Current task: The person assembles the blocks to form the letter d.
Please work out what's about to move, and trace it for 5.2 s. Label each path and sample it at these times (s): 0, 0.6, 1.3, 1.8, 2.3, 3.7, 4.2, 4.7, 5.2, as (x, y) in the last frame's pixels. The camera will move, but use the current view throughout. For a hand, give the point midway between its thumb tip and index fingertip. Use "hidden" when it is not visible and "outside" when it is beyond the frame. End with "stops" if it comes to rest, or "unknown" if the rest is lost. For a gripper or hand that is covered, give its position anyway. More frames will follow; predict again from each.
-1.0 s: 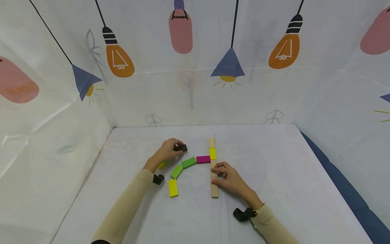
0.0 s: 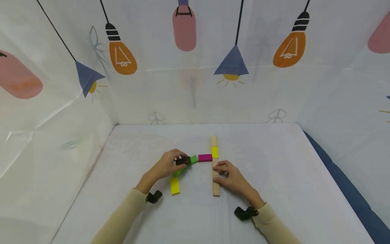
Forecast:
dark brown rectangular block: (183, 161) (190, 181) (190, 190) stops
left hand: (186, 164) (193, 184) (194, 195) (191, 196) (188, 194) (171, 175) (163, 162) (161, 161) (160, 164)

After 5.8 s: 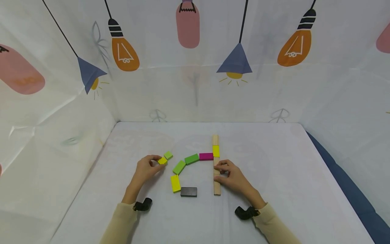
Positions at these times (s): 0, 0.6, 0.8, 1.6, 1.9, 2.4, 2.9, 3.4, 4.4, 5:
small yellow square block: (163, 161) (172, 167) (175, 169) (186, 178) (191, 181) (199, 188) (203, 191) stops
left hand: (161, 163) (172, 170) (175, 173) (186, 183) (192, 186) (200, 192) (203, 195) (202, 194) (202, 189) (175, 162)

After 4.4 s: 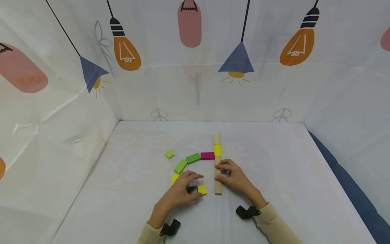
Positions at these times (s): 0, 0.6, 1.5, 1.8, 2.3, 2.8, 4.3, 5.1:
small light green square block: (169, 155) (169, 155) (169, 155) (169, 155) (169, 154) (170, 153) (207, 179) (210, 187)
left hand: (203, 189) (176, 161) (165, 151) (167, 152) (168, 156) (170, 155) (209, 183) (212, 192)

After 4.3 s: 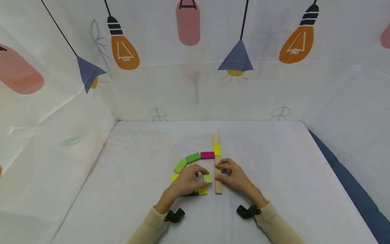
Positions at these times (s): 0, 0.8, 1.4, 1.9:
small light green square block: (208, 179) (211, 187) (211, 190) hidden
left hand: (209, 182) (212, 191) (213, 194) unknown

